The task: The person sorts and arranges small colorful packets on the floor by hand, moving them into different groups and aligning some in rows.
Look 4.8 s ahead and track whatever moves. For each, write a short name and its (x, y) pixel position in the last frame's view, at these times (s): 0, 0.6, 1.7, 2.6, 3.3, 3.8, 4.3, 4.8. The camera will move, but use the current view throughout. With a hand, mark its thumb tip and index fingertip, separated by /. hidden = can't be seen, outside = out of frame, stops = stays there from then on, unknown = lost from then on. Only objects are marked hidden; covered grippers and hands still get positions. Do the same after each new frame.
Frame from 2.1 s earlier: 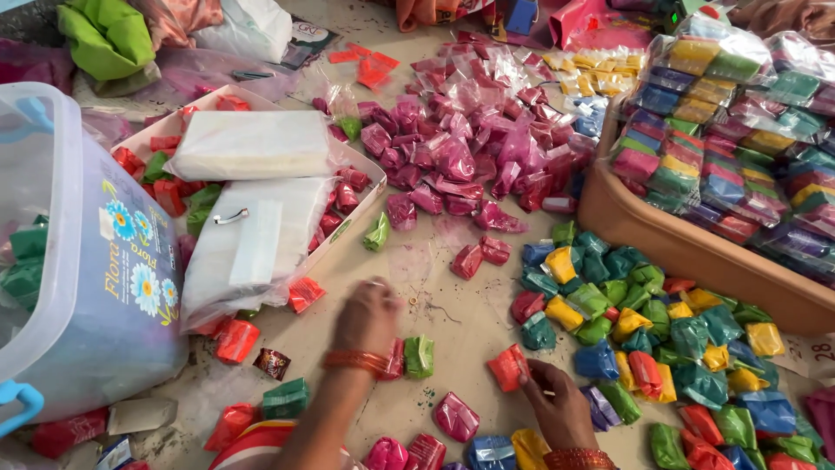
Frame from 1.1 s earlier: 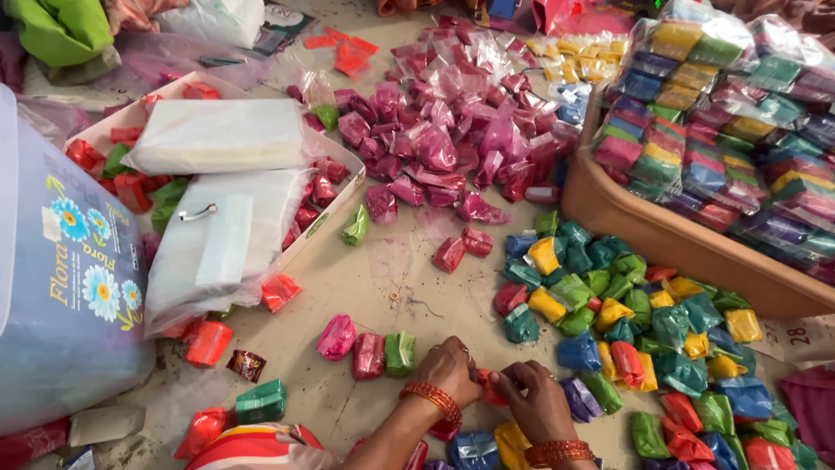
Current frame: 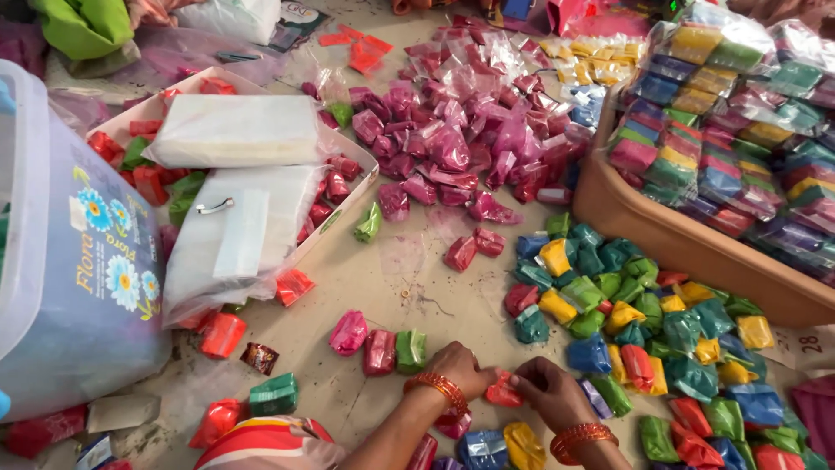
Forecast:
orange-red packet: (504, 389) (488, 376) (447, 355) stops
teal packet: (273, 396) (273, 396) (313, 395) (327, 325) stops
teal packet: (531, 325) (531, 325) (531, 325) (531, 325) (531, 325) (532, 322) (506, 410) (508, 405)
left hand: (498, 382)/(474, 384) (471, 333)/(457, 338) (305, 416)/(295, 391) (304, 285)/(307, 271) (334, 318)/(309, 303) (351, 304)/(351, 299) (485, 378)/(503, 389) (486, 384)/(498, 369)
right hand: (511, 379)/(519, 379) (493, 370)/(506, 376) (509, 418)/(512, 412) (501, 409)/(504, 402) (534, 355)/(541, 355) (522, 333)/(541, 304) (511, 434)/(513, 381) (528, 406)/(530, 397)

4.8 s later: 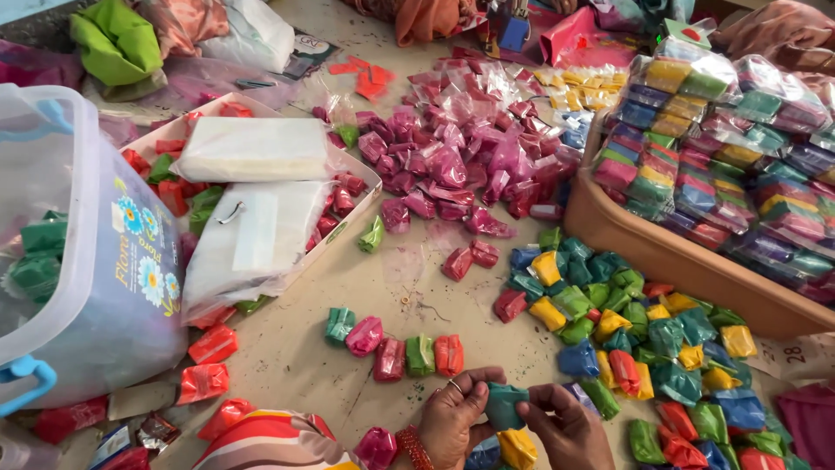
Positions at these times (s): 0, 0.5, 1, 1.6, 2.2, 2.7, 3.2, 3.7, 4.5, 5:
teal packet: (505, 405) (500, 408) (512, 395) (512, 398) (513, 399) (512, 395) (506, 390) (511, 381) (519, 410) (515, 411)
left hand: (484, 384)/(495, 371) (496, 401)/(506, 384) (491, 385)/(503, 378) (501, 401)/(494, 384) (499, 395)/(491, 391) (501, 397)/(495, 396) (495, 389)/(488, 387) (494, 388)/(488, 383) (517, 411)/(500, 401) (501, 410)/(496, 406)
right hand: (524, 408)/(526, 400) (514, 413)/(518, 410) (533, 402)/(525, 377) (536, 399)/(530, 389) (544, 393)/(542, 386) (529, 399)/(529, 396) (521, 398)/(521, 401) (521, 397)/(527, 399) (527, 412)/(531, 415) (531, 401)/(542, 408)

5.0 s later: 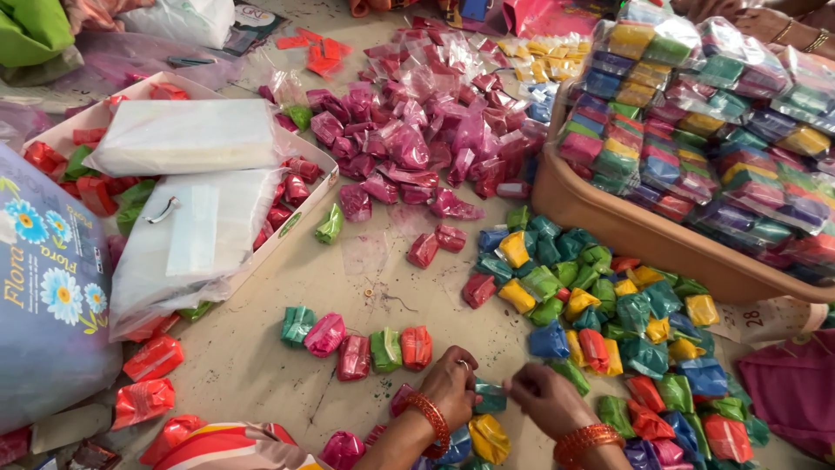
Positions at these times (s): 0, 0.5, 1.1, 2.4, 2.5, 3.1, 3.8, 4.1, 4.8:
teal packet: (488, 396) (491, 403) (491, 374) (504, 373) (506, 373) (494, 354) (486, 374) (445, 369) (279, 315)
left hand: (475, 395)/(469, 392) (476, 407)/(471, 398) (492, 350)/(502, 354) (500, 369)/(506, 360) (500, 368)/(504, 363) (509, 365)/(501, 345) (496, 382)/(484, 365) (438, 369)/(431, 346) (285, 311)/(267, 318)
right hand: (504, 383)/(515, 390) (494, 392)/(499, 395) (507, 378)/(514, 373) (521, 365)/(523, 365) (522, 365)/(523, 365) (521, 353)/(519, 350) (504, 362)/(500, 354) (501, 371)/(487, 355) (597, 364)/(601, 359)

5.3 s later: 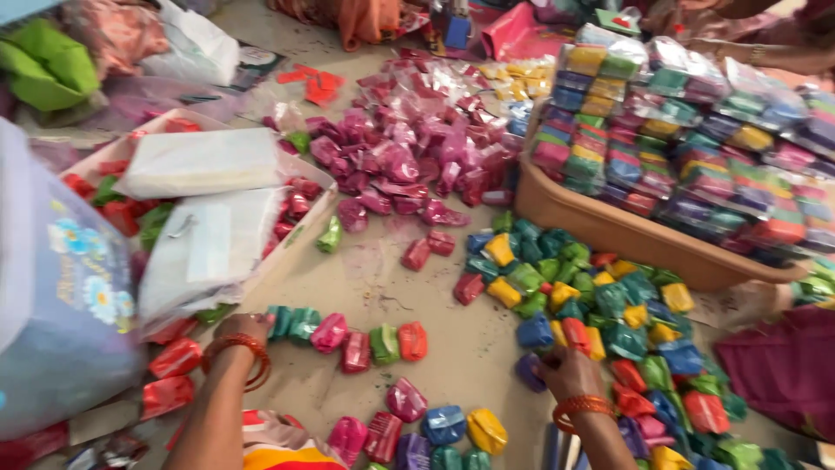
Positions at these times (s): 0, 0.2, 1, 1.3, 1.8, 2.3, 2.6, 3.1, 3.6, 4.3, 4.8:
purple packet: (530, 371) (531, 371) (438, 334) stops
yellow packet: (558, 333) (558, 333) (558, 333) (564, 330) (552, 329) (532, 325) (460, 390) (455, 388) (458, 390) stops
left hand: (274, 316)/(262, 319) (270, 311)/(258, 314) (356, 344)/(358, 345) (360, 346)/(355, 340) (392, 350)/(388, 351) (441, 363)/(448, 372) (438, 354)/(464, 365) (457, 388)/(459, 365) (448, 372)/(446, 359) (459, 382)/(453, 386) (459, 385)/(450, 378)
right hand: (538, 367)/(551, 360) (535, 369)/(548, 358) (453, 328)/(456, 330) (561, 324)/(563, 317) (545, 336)/(565, 331) (521, 341)/(544, 327) (449, 407)/(462, 365) (469, 387)/(469, 374) (473, 386)/(474, 365) (471, 399)/(465, 372) (460, 406)/(456, 382)

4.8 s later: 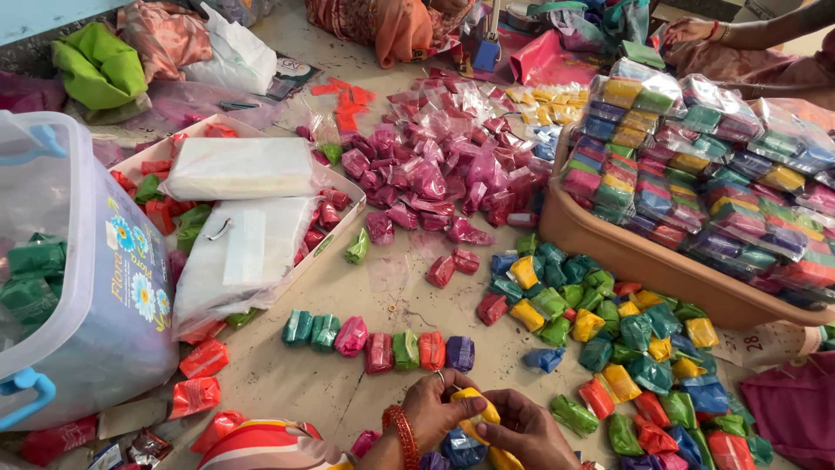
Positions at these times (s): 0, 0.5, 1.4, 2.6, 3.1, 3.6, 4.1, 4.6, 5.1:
yellow packet: (476, 413) (478, 397) (490, 353) stops
blue packet: (543, 359) (543, 359) (542, 359) (481, 388) (479, 391) (500, 386) (512, 360) (522, 359) (522, 359)
left hand: (483, 402)/(472, 395) (472, 378)/(479, 385) (447, 353)/(444, 345) (482, 382)/(493, 379) (478, 382)/(481, 379) (481, 385)/(467, 373) (431, 359)/(430, 347) (395, 368)/(386, 339) (425, 400)/(395, 349)
right hand: (482, 424)/(477, 399) (491, 406)/(484, 384) (534, 368)/(546, 351) (493, 414)/(499, 376) (499, 403)/(495, 388) (512, 397)/(516, 381) (520, 362)/(533, 363) (461, 393)/(474, 349) (460, 391)/(472, 349)

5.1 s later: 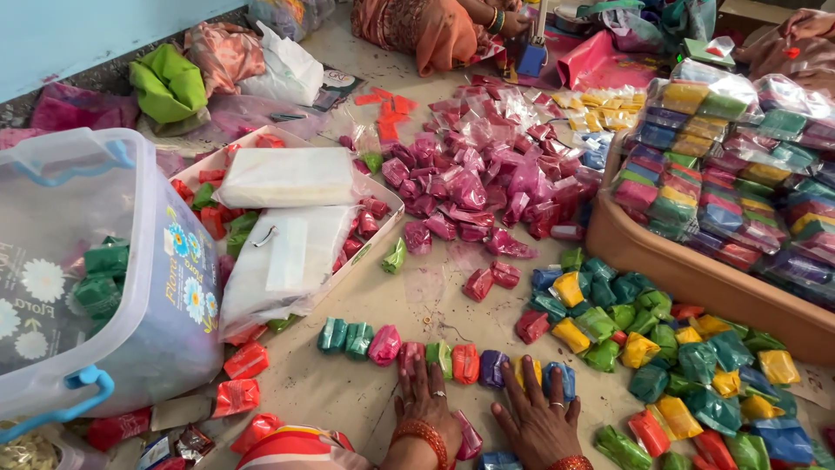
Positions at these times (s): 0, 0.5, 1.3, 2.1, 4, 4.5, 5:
left hand: (458, 416)/(429, 361) (453, 414)/(433, 355) (457, 443)/(479, 393) (459, 427)/(472, 392) outside outside outside/(537, 441)
right hand: (494, 408)/(508, 365) (495, 406)/(508, 365) (526, 445)/(506, 420) unknown

